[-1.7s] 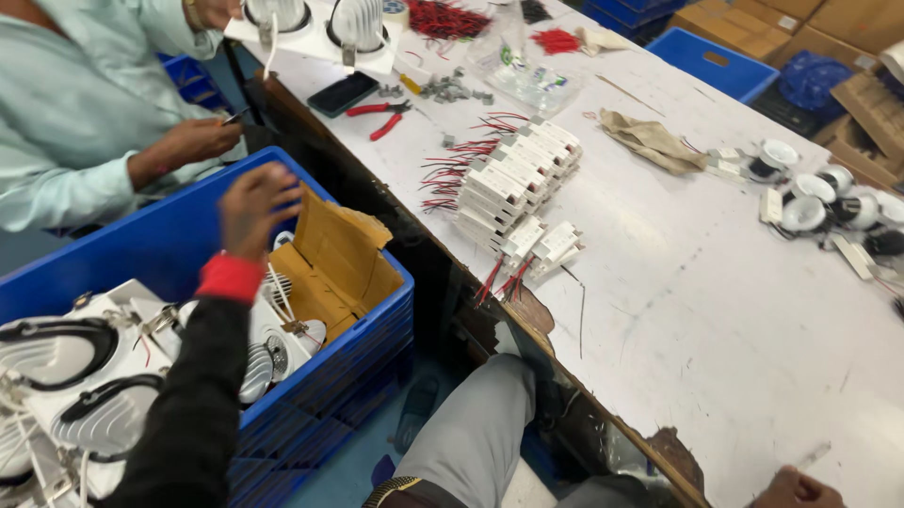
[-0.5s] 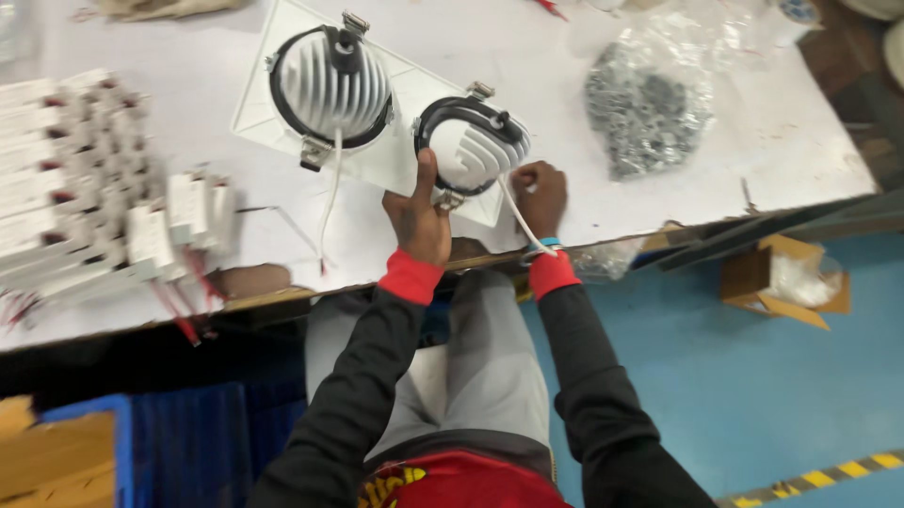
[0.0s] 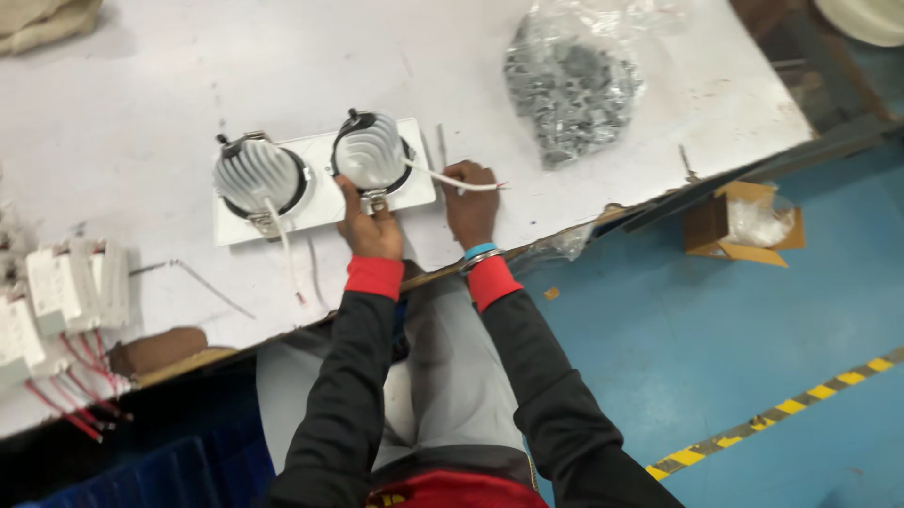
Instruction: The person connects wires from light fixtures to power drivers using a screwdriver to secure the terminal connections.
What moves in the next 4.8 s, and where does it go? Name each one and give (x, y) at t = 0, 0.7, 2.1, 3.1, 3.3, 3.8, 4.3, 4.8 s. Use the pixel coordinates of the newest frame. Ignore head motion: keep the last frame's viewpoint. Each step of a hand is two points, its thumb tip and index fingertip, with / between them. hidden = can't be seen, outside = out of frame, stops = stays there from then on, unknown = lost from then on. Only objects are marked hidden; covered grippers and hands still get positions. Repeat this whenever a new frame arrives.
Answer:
left hand: (339, 182)/(353, 179) (312, 291)/(325, 272) (302, 246)/(304, 241) (308, 259)/(309, 254) (306, 255)/(309, 256) (306, 263)/(307, 261) stops
right hand: (444, 177)/(448, 176) (447, 171)/(452, 171) (304, 252)/(301, 238) (336, 257)/(336, 264) (337, 259)/(341, 252) (337, 261)/(331, 281) (326, 263)/(330, 266) (307, 283)/(317, 270)

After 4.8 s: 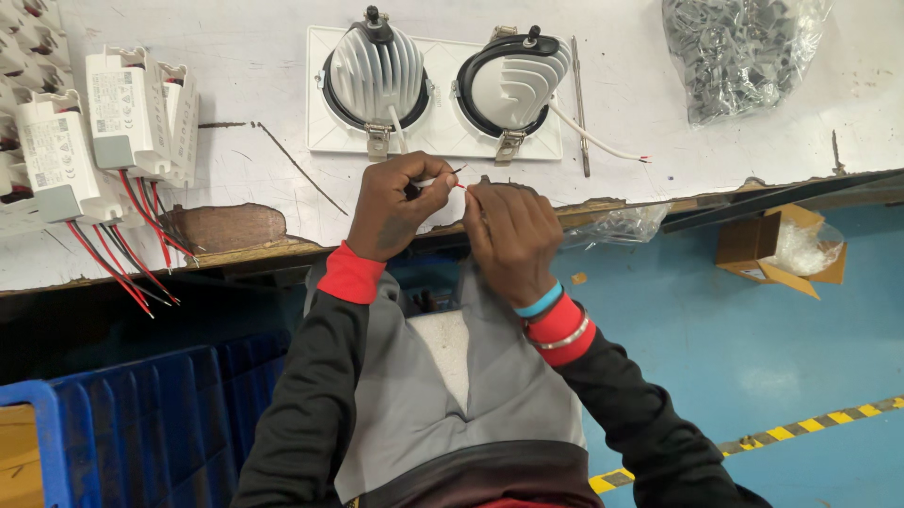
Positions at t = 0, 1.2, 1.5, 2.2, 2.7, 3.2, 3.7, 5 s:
left hand: (451, 179)/(447, 181) (449, 183)/(450, 183) (450, 182)/(450, 182) (452, 188)/(451, 190) (453, 201)/(454, 200) (452, 200)/(452, 200) (451, 199)/(450, 201) (463, 179)/(461, 177)
right hand: (471, 202)/(480, 190) (494, 196)/(479, 205) (471, 207)/(478, 197) (497, 192)/(498, 172) (484, 202)/(478, 204) (477, 198)/(479, 199) (483, 216)/(487, 215) (504, 192)/(501, 188)

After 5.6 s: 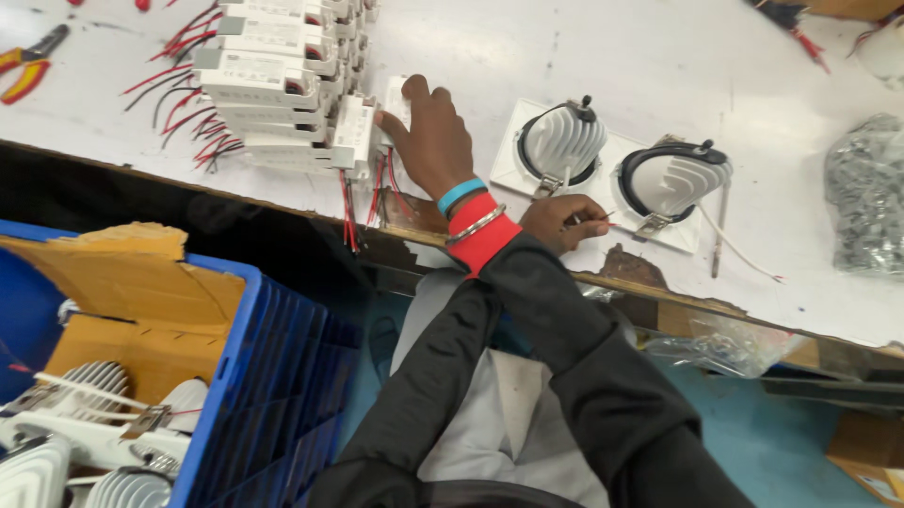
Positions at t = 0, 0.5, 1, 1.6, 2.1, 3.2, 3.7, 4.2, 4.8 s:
white power driver with red and black wires: (400, 113) (664, 244) (633, 253) (640, 246) (635, 244) (634, 231) stops
thin metal screwdriver: (720, 226) (720, 226) (720, 226) (720, 226) (720, 226) (819, 202) (852, 187) (730, 175) (705, 186)
left hand: (608, 227)/(603, 218) (585, 234)/(585, 229) (596, 242)/(591, 232) (604, 231)/(599, 220) (602, 230)/(602, 223) (597, 221)/(591, 216) stops
right hand: (376, 114)/(407, 90) (687, 267)/(690, 226) (646, 280)/(644, 238) (659, 265)/(638, 218) (620, 230)/(625, 226) (826, 176)/(813, 180) outside/(880, 185) (829, 159)/(736, 206) (780, 176)/(706, 218)

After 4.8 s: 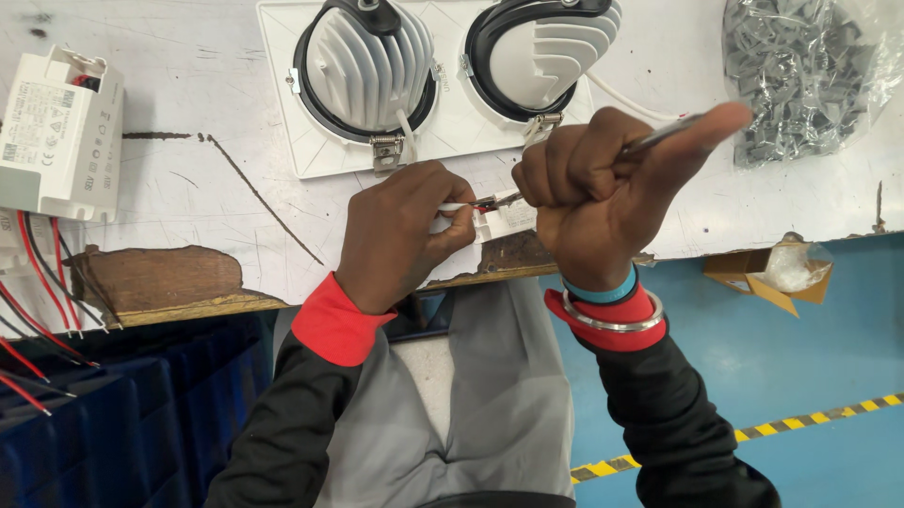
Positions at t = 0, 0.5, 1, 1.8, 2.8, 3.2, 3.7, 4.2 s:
thin metal screwdriver: (614, 155) (618, 159) (621, 154) (579, 145) (574, 138) (572, 140) (579, 148) (678, 221)
left hand: (466, 208)/(459, 200) (470, 212)/(464, 202) (472, 206)/(464, 197) (473, 189)/(466, 184) (462, 216)/(452, 213) (460, 224)/(449, 216) (461, 224)/(468, 217) (443, 217)/(456, 204)
right hand: (733, 156)/(615, 200) (723, 164)/(710, 119) (718, 158)/(730, 110) (715, 129)/(597, 178) (714, 124)/(594, 176) (709, 125)/(590, 176) (705, 135)/(588, 184) (634, 190)/(639, 196)

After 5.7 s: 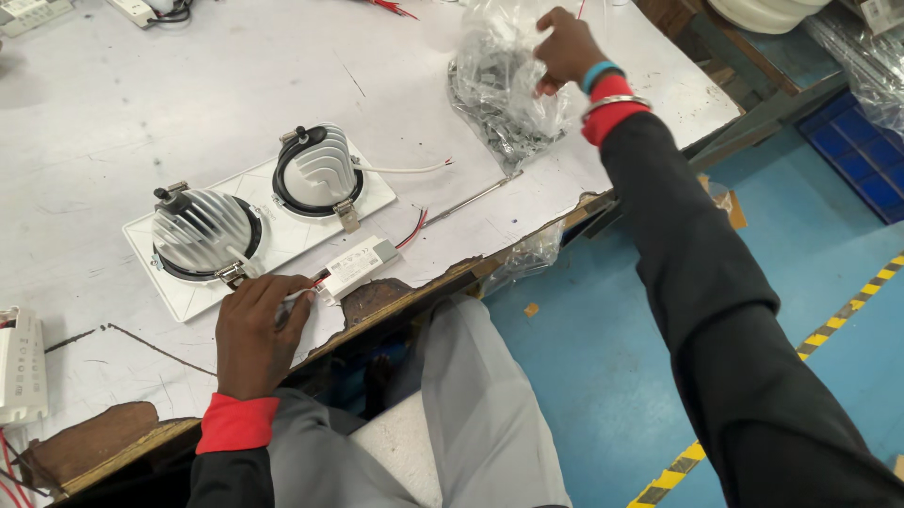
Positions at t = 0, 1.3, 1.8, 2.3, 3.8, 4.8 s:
clear plastic bag of gray caps: (511, 87) (512, 75) (512, 93) (513, 110) (485, 94) (485, 94)
handful of gray plastic caps: hidden hidden hidden hidden outside (428, 126)
left hand: (309, 294)/(305, 287) (324, 292)/(318, 287) (303, 309)/(300, 301) (320, 312)/(315, 304) (291, 301)/(285, 293) (293, 289)/(285, 285)
right hand: (530, 37)/(538, 29) (506, 20)/outside unknown

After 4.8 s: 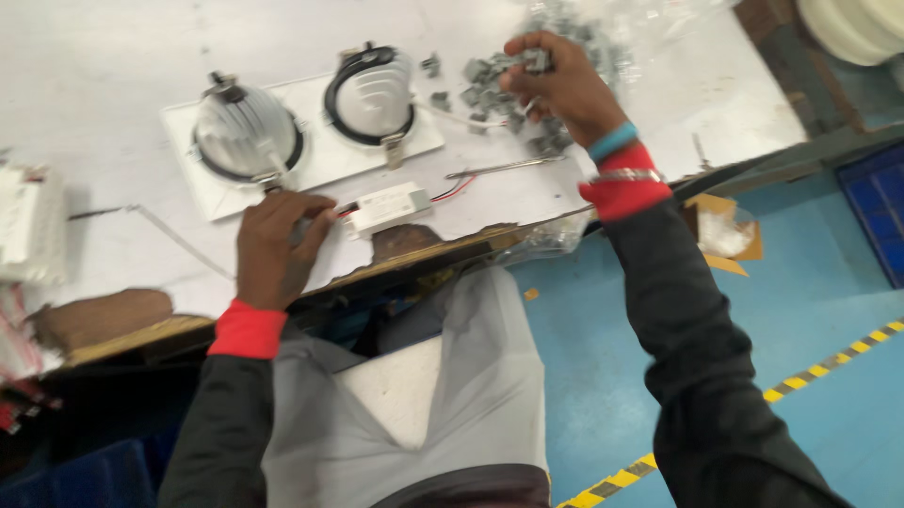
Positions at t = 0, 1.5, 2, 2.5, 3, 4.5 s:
white power driver with red and black wires: (387, 207) (387, 207) (387, 207) (365, 213) (364, 208) (357, 209)
handful of gray plastic caps: (501, 82) (478, 82) stops
small gray terminal cap: (535, 61) (357, 177) (337, 202) (337, 202) (340, 199) (323, 216)
right hand: (509, 79)/(510, 56) (356, 191)/(346, 171) (331, 199)/(331, 193) (336, 218)/(331, 191) (340, 218)/(328, 192) (340, 229)/(336, 192)

